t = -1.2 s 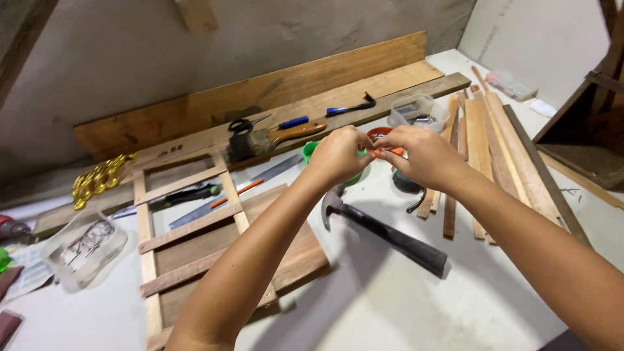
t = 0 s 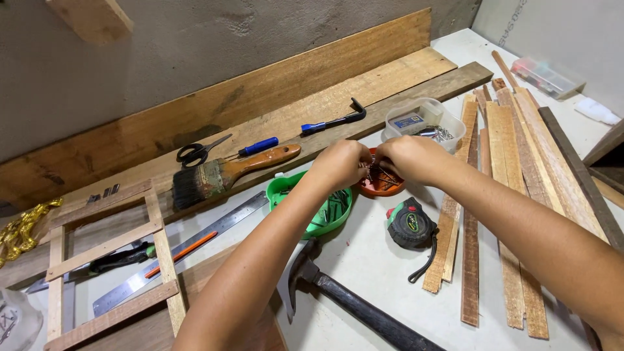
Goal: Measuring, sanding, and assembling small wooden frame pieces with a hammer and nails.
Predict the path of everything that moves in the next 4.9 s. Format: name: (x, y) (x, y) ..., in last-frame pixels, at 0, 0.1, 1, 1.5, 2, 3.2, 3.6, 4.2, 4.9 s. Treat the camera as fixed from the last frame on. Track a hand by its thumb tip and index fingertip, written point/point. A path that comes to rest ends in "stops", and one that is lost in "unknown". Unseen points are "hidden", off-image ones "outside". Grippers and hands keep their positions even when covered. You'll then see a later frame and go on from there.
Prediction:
small metal nail: hidden hidden hidden hidden (371, 158) (216, 345) outside outside outside
left hand: (362, 174)/(371, 162) (364, 175)/(372, 171) (370, 175)/(367, 173) (367, 175)/(370, 174) (367, 169)/(367, 169) outside/(218, 348) outside outside outside
right hand: (387, 168)/(384, 162) (388, 167)/(383, 159) (388, 183)/(379, 179) (395, 181)/(380, 177) (386, 177)/(382, 170) (225, 347)/(228, 330) outside outside outside

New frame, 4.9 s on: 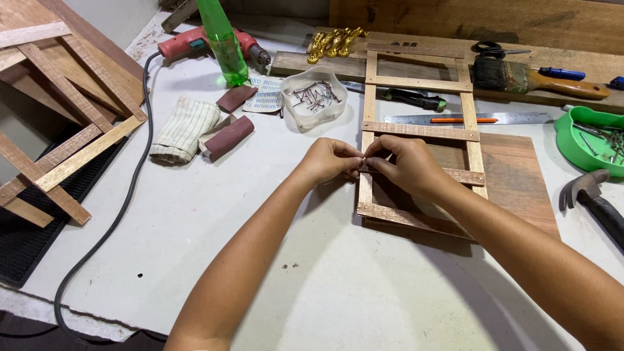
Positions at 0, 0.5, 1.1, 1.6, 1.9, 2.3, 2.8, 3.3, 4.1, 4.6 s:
ladder-shaped wooden frame: (420, 133) (420, 133) (420, 133) (420, 133) (420, 133) (420, 126) (424, 129) (416, 130) (417, 133) (449, 136)
left hand: (359, 160)/(362, 159) (366, 148)/(359, 151) (368, 157)/(363, 149) (360, 156)/(364, 160) (360, 161)/(364, 160) (364, 152)/(367, 154) (363, 158)/(363, 158) (359, 152)/(360, 159) (357, 162)/(358, 160) (430, 143)/(427, 135)
right hand: (368, 163)/(368, 155) (367, 165)/(366, 158) (366, 168)/(365, 159) (366, 170)/(365, 161) (364, 168)/(366, 161) (371, 160)/(368, 153) (372, 163)/(370, 155) (363, 161)/(363, 153) (365, 166)/(364, 159) (450, 167)/(441, 153)

